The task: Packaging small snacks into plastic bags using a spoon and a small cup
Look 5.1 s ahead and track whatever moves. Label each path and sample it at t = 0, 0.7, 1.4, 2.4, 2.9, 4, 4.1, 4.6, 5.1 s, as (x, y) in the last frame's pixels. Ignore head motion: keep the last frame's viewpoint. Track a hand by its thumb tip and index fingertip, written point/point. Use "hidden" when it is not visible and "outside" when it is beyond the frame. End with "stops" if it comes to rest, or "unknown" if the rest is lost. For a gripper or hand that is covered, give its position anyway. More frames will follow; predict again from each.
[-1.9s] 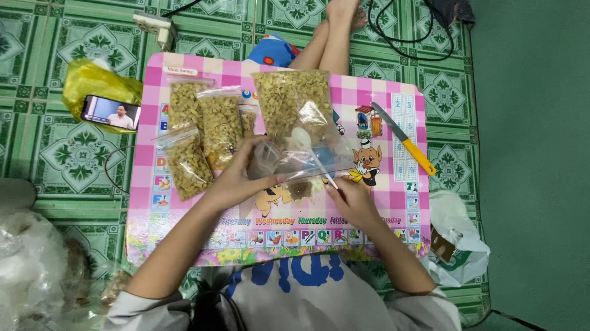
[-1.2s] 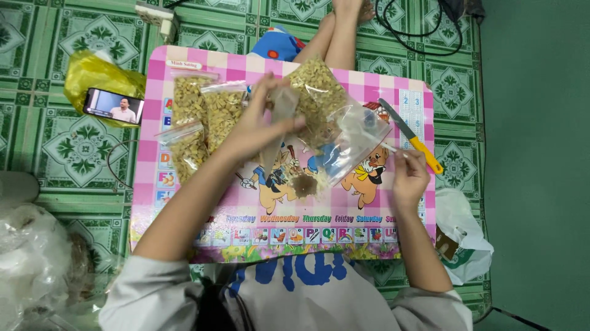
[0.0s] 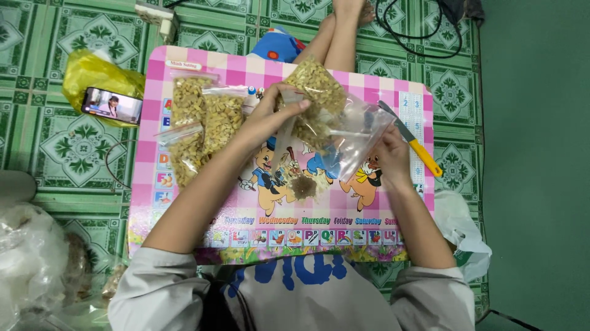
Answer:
large zip bag of snacks: (332, 115) (327, 111) (324, 118) (319, 112) stops
small clear zip bag: (287, 120) (343, 195) (295, 142) (317, 201) (321, 193) (331, 207) (331, 208) (317, 193) (284, 165)
white plastic spoon: (352, 133) (374, 140) (354, 155) (357, 156) (374, 158) (347, 212) (363, 214) (396, 186) (359, 155)
left hand: (312, 103)/(299, 90) (351, 217)/(354, 170) (314, 123)/(305, 104) (328, 220)/(321, 179) (336, 210)/(326, 166) (339, 220)/(342, 181) (338, 220)/(342, 183) (330, 210)/(320, 167) (296, 147)/(286, 128)
right hand: (372, 134)/(367, 134) (395, 150)/(392, 149) (374, 161)/(368, 165) (392, 158)/(384, 164) (416, 160)/(412, 164) (367, 222)/(366, 217) (389, 227)/(385, 218) (456, 191)/(440, 199) (383, 172)/(379, 173)

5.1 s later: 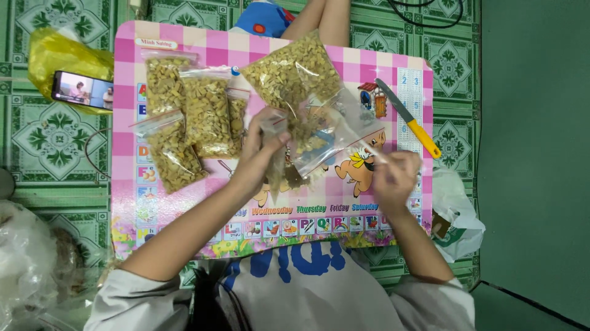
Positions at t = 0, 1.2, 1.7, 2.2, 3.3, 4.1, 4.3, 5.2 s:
large zip bag of snacks: (308, 97) (308, 97) (308, 97) (308, 97) (308, 97) (308, 97) (308, 97) (325, 103)
small clear zip bag: (275, 152) (287, 168) (285, 167) (283, 161) (311, 196) (328, 215) (331, 210) (275, 104)
white plastic spoon: (355, 137) (345, 149) (355, 139) (335, 141) (378, 149) (406, 189) (353, 213) (363, 152)
left hand: (286, 132)/(275, 110) (295, 142)/(292, 129) (291, 145)/(290, 130) (290, 134)/(286, 120) (328, 176)/(328, 165) (338, 238)/(338, 186) (339, 225)/(337, 182) (298, 94)/(281, 72)
right hand: (380, 154)/(376, 156) (369, 165)/(363, 169) (385, 157)/(375, 150) (356, 148)/(345, 154) (428, 152)/(413, 151) (473, 174)/(454, 179) (392, 221)/(395, 219) (409, 154)/(397, 156)

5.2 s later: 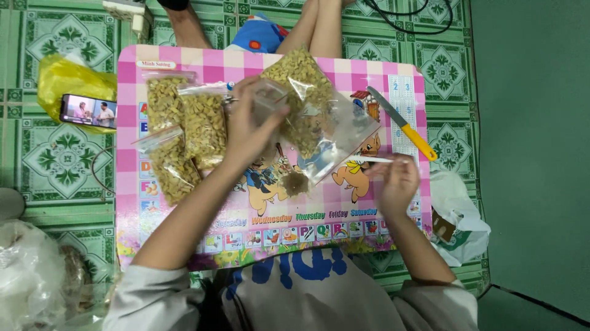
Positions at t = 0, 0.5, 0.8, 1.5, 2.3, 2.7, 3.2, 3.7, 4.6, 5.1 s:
small clear zip bag: (268, 115) (275, 130) (279, 133) (311, 163) (279, 129) (269, 114) (291, 175) (283, 174) (276, 173) (301, 212)
white plastic spoon: (358, 158) (334, 142) (333, 136) (358, 135) (338, 139) (338, 142) (337, 146) (341, 140) (335, 146) (362, 151)
left hand: (289, 105)/(273, 85) (295, 113)/(275, 94) (295, 113)/(281, 97) (326, 161)/(320, 133) (290, 108)/(282, 95) (277, 91)/(271, 75) (305, 162)/(303, 149) (280, 147)/(287, 139) (260, 130)/(281, 129) (314, 196)/(328, 186)
right hand: (402, 157)/(391, 160) (363, 151)/(356, 146) (358, 145)/(353, 139) (392, 139)/(383, 136) (361, 146)/(356, 140) (368, 146)/(364, 144) (362, 152)/(356, 151) (371, 149)/(364, 145) (362, 153)/(355, 150) (396, 155)/(386, 152)

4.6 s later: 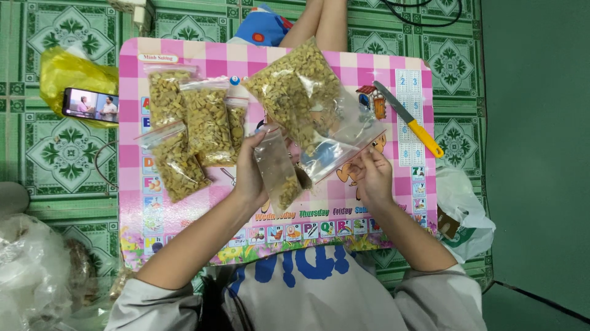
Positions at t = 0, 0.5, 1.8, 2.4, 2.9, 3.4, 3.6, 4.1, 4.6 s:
small clear zip bag: (277, 171) (303, 212) (324, 216) (266, 158) (287, 169) (287, 174) (286, 178) (303, 194) (320, 203)
white plastic spoon: (338, 143) (366, 148) (338, 227) (393, 166) (333, 159) (329, 150) (343, 150) (379, 162) (398, 189)
left hand: (261, 128)/(283, 126) (316, 195)/(330, 184) (338, 238)/(329, 193) (285, 159)/(255, 126) (294, 148)/(286, 139) (289, 156)/(285, 144) (291, 161)/(287, 147) (324, 207)/(317, 180) (330, 218)/(329, 178)
right hand: (366, 150)/(359, 147) (401, 152)/(390, 149) (375, 260)/(368, 254) (449, 169)/(437, 169) (356, 172)/(349, 166) (357, 160)/(348, 161) (374, 159)/(364, 154) (423, 167)/(409, 165) (465, 181)/(445, 184)

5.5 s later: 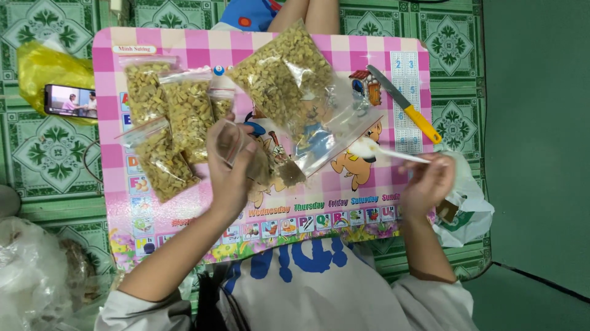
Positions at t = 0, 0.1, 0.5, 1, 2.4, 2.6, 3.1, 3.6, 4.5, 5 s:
large zip bag of snacks: (301, 94) (301, 94) (303, 94) (311, 83) (318, 90) (323, 95) (324, 102) (323, 103) (318, 104) (318, 104)
small clear zip bag: (244, 153) (248, 156) (251, 113) (267, 101) (264, 84) (268, 80) (279, 87) stops
white plastic spoon: (389, 153) (370, 140) (348, 111) (346, 83) (356, 105) (352, 107) (347, 108) (362, 107) (371, 107) (358, 122)
left hand: (256, 144)/(234, 118) (263, 148)/(238, 120) (273, 109)/(253, 81) (284, 101)/(266, 76) (279, 50)/(287, 58) (290, 53)/(295, 58) (302, 64)/(311, 65) (300, 67)/(308, 70) stops
right hand: (445, 157)/(427, 158) (405, 155)/(393, 157) (372, 130)/(374, 130) (369, 104)/(371, 108) (368, 113)/(369, 106) (386, 119)/(387, 119) (372, 125)/(371, 117) (369, 122)/(374, 123) (402, 119)/(402, 120) (393, 134)/(393, 132)

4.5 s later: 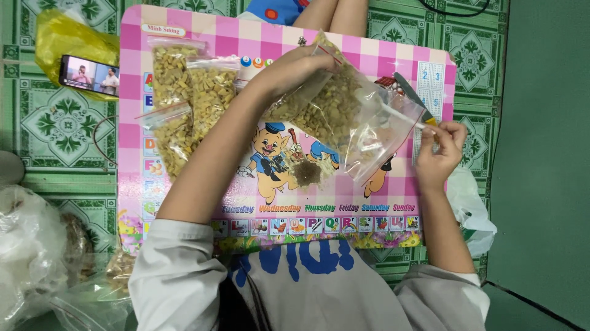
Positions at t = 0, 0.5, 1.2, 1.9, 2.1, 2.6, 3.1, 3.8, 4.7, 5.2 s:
large zip bag of snacks: (345, 104) (345, 104) (346, 104) (339, 105) (337, 103) (330, 110) (329, 104) (328, 92) stops
small clear zip bag: (307, 85) (307, 85) (310, 90) (295, 129) (296, 126) (294, 125) (290, 105) (320, 170) (333, 196) (336, 196)
white plastic spoon: (393, 112) (378, 126) (388, 120) (368, 132) (362, 134) (348, 135) (350, 131) (370, 139) (374, 148) (395, 151)
left hand: (332, 66)/(337, 69) (332, 69)/(337, 70) (336, 86)/(335, 70) (319, 129)/(325, 111) (319, 127)/(326, 110) (318, 119)/(324, 105) (311, 92)/(317, 86) (322, 187)/(337, 169) (340, 216)/(344, 188) (347, 215)/(345, 182)
right hand: (424, 128)/(423, 129) (413, 142)/(413, 140) (425, 134)/(422, 127) (399, 137)/(392, 135) (391, 137)/(386, 136) (375, 140)/(373, 138) (386, 142)/(380, 135) (411, 148)/(402, 144) (415, 156)/(405, 153) (443, 155)/(432, 154)

